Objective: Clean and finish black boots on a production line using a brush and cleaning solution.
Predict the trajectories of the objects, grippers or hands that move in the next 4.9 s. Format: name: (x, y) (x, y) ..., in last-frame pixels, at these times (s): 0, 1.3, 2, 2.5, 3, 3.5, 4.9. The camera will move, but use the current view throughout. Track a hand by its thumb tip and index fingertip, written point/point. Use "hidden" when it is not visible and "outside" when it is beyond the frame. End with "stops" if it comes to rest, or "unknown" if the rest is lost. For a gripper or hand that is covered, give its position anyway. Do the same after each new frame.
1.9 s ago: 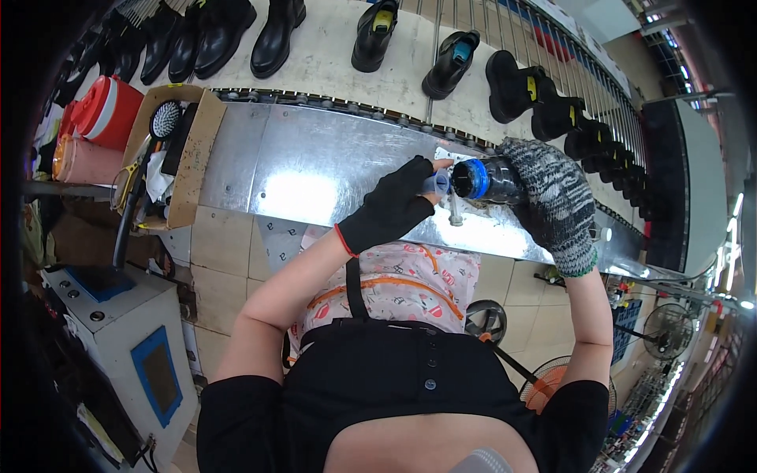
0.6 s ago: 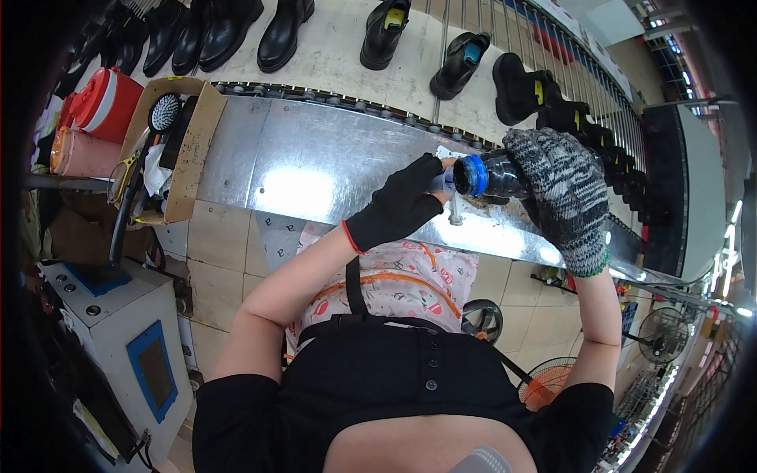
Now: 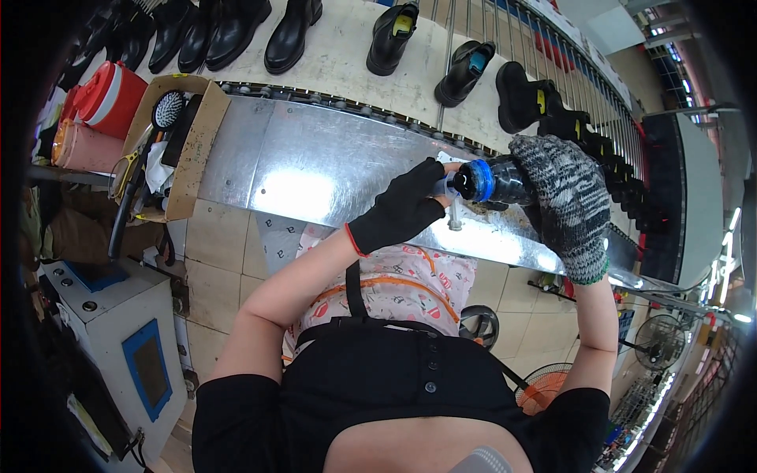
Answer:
plastic bottle of black liquid: (505, 181) (503, 191) (497, 230) (468, 227) (435, 210) (433, 215) (565, 217)
blue bottle cap: hidden hidden hidden (434, 152) (427, 153) (413, 171) (597, 221)
syringe barrel: (448, 186) (449, 183) (451, 178) (421, 149) (420, 142) (408, 147) (372, 164)
left hand: (445, 202)/(457, 166) (446, 199)/(465, 159) (444, 191)/(464, 158) (437, 167)/(442, 130) (431, 163)/(440, 139) (436, 180)/(447, 157) (391, 181)/(410, 167)
right hand: (533, 185)/(521, 147) (500, 214)/(505, 157) (500, 261)/(484, 205) (489, 235)/(444, 193) (416, 238)/(433, 190) (422, 247)/(443, 194) (437, 232)/(444, 219)

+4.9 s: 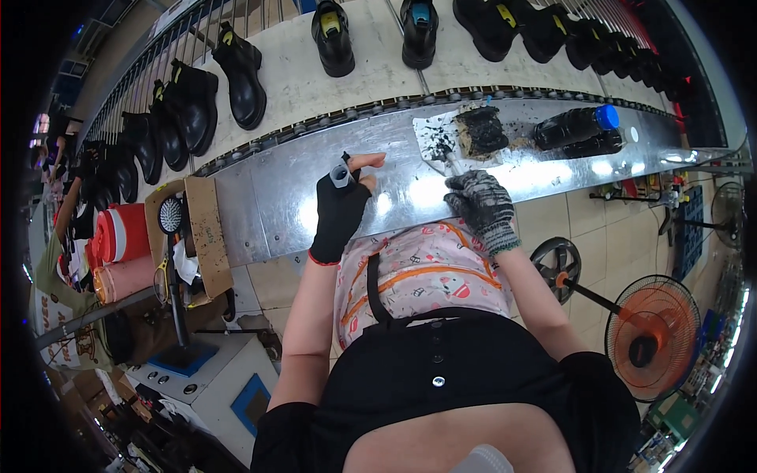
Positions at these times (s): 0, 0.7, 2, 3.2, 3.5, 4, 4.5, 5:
syringe barrel: (341, 175) (434, 143) (415, 151) (445, 168) (494, 182) (506, 173) (481, 157) (485, 174)
syringe plunger: (453, 173) (488, 151) (457, 144) (476, 171) (514, 184) (518, 185) (479, 188) (483, 205)
left hand: (367, 181)/(378, 158) (442, 154)/(434, 150) (426, 156)/(424, 155) (438, 181)/(436, 165) (479, 192)/(473, 179) (486, 177)/(493, 161) (381, 150)/(380, 162) (327, 155)/(354, 152)
right hand: (454, 199)/(456, 182) (499, 169)/(489, 154) (469, 166)/(461, 156) (491, 186)/(494, 160) (537, 192)/(538, 179) (516, 197)/(520, 191) (470, 187)/(472, 185) (469, 206)/(469, 198)

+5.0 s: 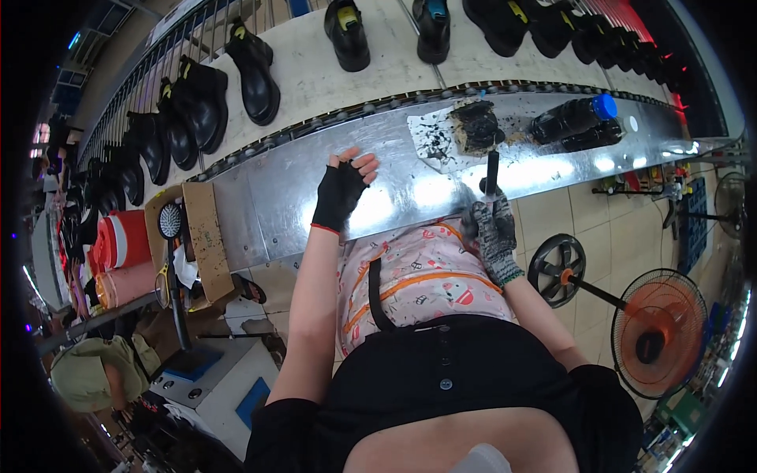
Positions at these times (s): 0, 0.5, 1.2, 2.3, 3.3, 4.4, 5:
syringe barrel: (492, 171) (467, 159) (466, 172) (455, 167) (408, 149) stops
syringe plunger: (491, 203) (469, 188) (471, 204) hidden hidden hidden hidden
left hand: (330, 154)/(357, 150) (334, 155)/(361, 150) (376, 153)/(390, 153) (441, 130)/(431, 131) (401, 152)/(391, 132) stops
right hand: (476, 204)/(477, 197) (452, 186)/(459, 175) (452, 206)/(458, 194) (450, 184)/(447, 173) (399, 176)/(400, 165) stops

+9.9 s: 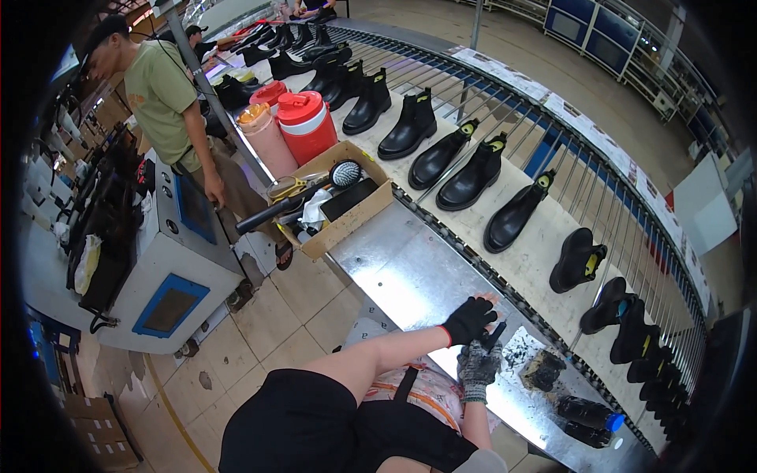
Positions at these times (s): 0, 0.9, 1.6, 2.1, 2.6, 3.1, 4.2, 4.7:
syringe barrel: (496, 335) (489, 331) (513, 360) (515, 345) (510, 331) (505, 342) (493, 335) (503, 336)
black ankle boot: (516, 215) (516, 215) (516, 215) (516, 215) (516, 215) (516, 215) (512, 218) (454, 290)
left hand: (489, 328)/(499, 313) (481, 323)/(497, 310) (485, 325)/(496, 312) (484, 327)/(496, 312) (510, 337)/(509, 335) (499, 318)/(501, 306) (510, 241)/(500, 209) (443, 324)/(442, 297)
right hand: (474, 342)/(482, 337) (469, 338)/(477, 333) (502, 354)/(497, 351) (492, 343)/(490, 341) (482, 342)/(483, 338) (484, 348)/(487, 344) (476, 342)/(478, 338) (498, 347)/(492, 341)

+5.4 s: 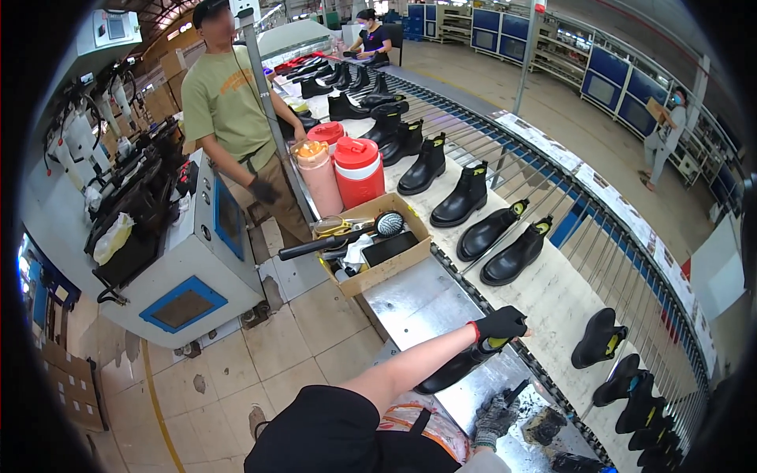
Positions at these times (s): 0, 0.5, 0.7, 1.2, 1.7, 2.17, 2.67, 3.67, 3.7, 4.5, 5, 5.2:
syringe barrel: (518, 389) (519, 388) (517, 388) (517, 387) (517, 391) (517, 390) (517, 388) hidden hidden (539, 461) hidden hidden
black ankle boot: (459, 364) (452, 365) (451, 365) (451, 364) (452, 367) (460, 358) (460, 358) (447, 359) (446, 360) (484, 363) (489, 372) (489, 372)
left hand: (530, 334)/(516, 335) (518, 315)/(504, 319) (518, 316)/(504, 319) (517, 316)/(503, 319) (518, 318)/(504, 321) (406, 211)/(417, 209) (370, 207)/(377, 214) (503, 314)/(500, 332) (503, 308)/(499, 327) (506, 321)/(488, 348) (517, 336)/(497, 360) (515, 335)/(497, 358)
right hand: (497, 398)/(505, 392) (500, 394)/(504, 391) (498, 395)/(504, 390) (497, 395)/(504, 390) (497, 396)/(506, 391) (497, 397)/(505, 391) (495, 397)/(508, 390) (532, 445)/(550, 439) (531, 447)/(551, 439) (523, 472)/(529, 469) outside unknown

